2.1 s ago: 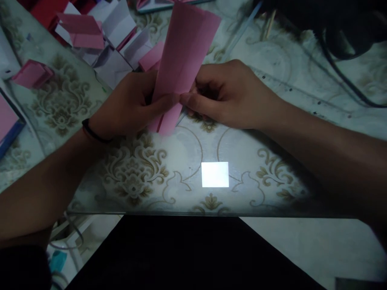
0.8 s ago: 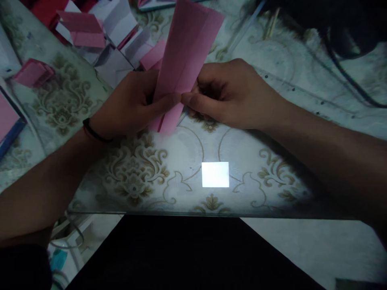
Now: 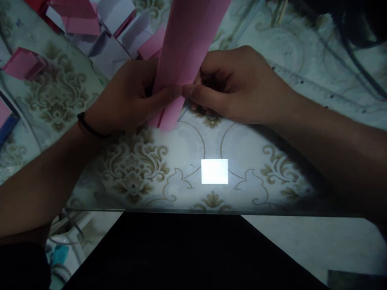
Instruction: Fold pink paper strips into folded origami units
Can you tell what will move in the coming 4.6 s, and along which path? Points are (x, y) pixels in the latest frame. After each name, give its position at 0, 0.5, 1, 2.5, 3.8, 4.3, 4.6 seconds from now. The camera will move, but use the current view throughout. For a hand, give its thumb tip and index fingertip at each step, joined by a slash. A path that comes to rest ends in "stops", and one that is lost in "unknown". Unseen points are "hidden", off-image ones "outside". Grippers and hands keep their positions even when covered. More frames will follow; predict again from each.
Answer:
long folded pink paper strip: (180, 63) (180, 64) (179, 66) (169, 80) (171, 76) stops
left hand: (182, 87)/(160, 103) (185, 86)/(157, 104) (180, 91)/(160, 103) (174, 91)/(151, 104) (176, 90)/(152, 102) (178, 89)/(154, 103) (177, 89)/(158, 103)

